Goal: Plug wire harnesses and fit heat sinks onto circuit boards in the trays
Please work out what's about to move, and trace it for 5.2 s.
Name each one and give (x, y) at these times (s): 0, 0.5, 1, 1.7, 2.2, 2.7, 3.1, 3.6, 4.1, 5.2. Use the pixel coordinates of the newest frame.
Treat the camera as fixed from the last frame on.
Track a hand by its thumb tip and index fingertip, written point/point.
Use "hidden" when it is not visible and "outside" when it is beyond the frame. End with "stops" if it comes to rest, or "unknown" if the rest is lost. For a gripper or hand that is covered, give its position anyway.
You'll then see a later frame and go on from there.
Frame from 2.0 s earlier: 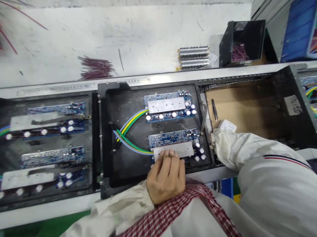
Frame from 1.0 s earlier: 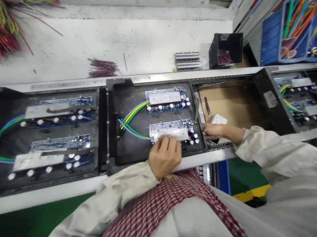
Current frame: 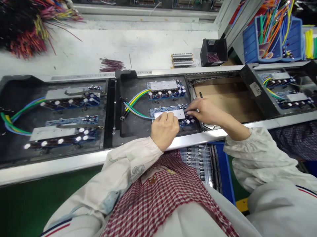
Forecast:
short maroon wire: hidden hidden hidden (107, 54) (140, 66) (145, 81) stops
left hand: (172, 122)/(172, 125) (111, 121)/(113, 105) (95, 89)/(101, 85) (103, 56)/(104, 56) (131, 61)/(137, 65) (141, 82)/(144, 82) (141, 82)/(144, 81) (140, 82)/(142, 81) (139, 82)/(144, 78) (138, 81)/(142, 79)
right hand: (189, 111)/(185, 110) (194, 113)/(198, 123) (186, 116)/(190, 126) (187, 75)/(187, 78) (140, 67)/(144, 72) (147, 80)/(145, 82) (147, 81)/(146, 83) (146, 79)/(145, 82) stops

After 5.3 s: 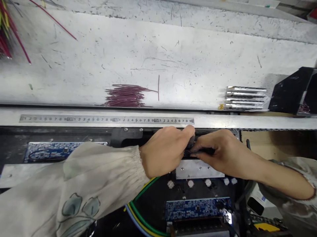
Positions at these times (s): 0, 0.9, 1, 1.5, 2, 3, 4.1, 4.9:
short maroon wire: hidden hidden hidden hidden hidden (129, 75) (192, 211) (192, 214)
left hand: (178, 146)/(186, 146) (177, 146)/(185, 147) (177, 146)/(185, 147) (178, 146)/(186, 146) (175, 144)/(184, 139) (120, 91)/(130, 86) (186, 214)/(190, 214) (184, 213)/(189, 215)
right hand: (198, 151)/(191, 157) (196, 152)/(190, 156) (196, 153)/(190, 156) (196, 152)/(191, 157) (193, 152)/(188, 155) (224, 194)/(225, 191) (200, 215)/(196, 208) (201, 222)/(198, 216)

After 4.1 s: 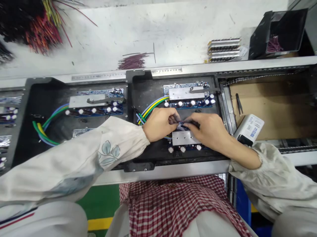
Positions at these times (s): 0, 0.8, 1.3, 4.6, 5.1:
black tray with two circuit boards: (176, 117) (176, 117) (176, 117) (80, 139) (64, 143)
right hand: (186, 124)/(184, 123) (186, 125)/(185, 125) (186, 125)/(183, 124) (118, 162)/(124, 156) outside

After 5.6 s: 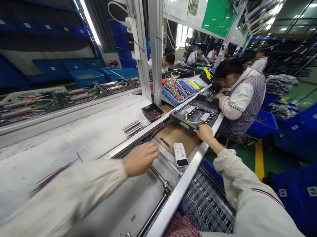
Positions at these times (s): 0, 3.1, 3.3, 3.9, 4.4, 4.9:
black tray with two circuit boards: (196, 116) (106, 223) stops
short maroon wire: hidden outside (23, 216) (90, 184) stops
left hand: (158, 155)/(165, 153) outside (5, 226)/(22, 218) (87, 190)/(89, 185) (87, 188)/(89, 185) (85, 191)/(88, 186)
right hand: (195, 129)/(199, 129) outside (22, 219)/(44, 215) (95, 182)/(96, 183) (94, 181)/(95, 183) (93, 183)/(93, 185)

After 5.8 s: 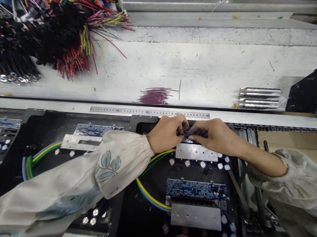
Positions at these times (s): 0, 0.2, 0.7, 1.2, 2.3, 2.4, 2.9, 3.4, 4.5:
short maroon wire: hidden hidden hidden (169, 137) (188, 186) (188, 186) (187, 189) (191, 193) (198, 196)
left hand: (180, 136)/(187, 130) (180, 136)/(187, 124) (179, 135)/(187, 124) (154, 150)/(172, 147) (182, 190)/(186, 188) (183, 190)/(185, 188) (177, 191)/(187, 186) (182, 189)/(195, 179) (176, 191)/(197, 175)
right hand: (191, 136)/(189, 137) (193, 137)/(189, 139) (193, 138)/(190, 142) (200, 140)/(193, 139) (199, 190)/(199, 187) (198, 188)/(199, 184) (194, 193)/(192, 190) (198, 199)/(192, 198) (196, 196)/(192, 203)

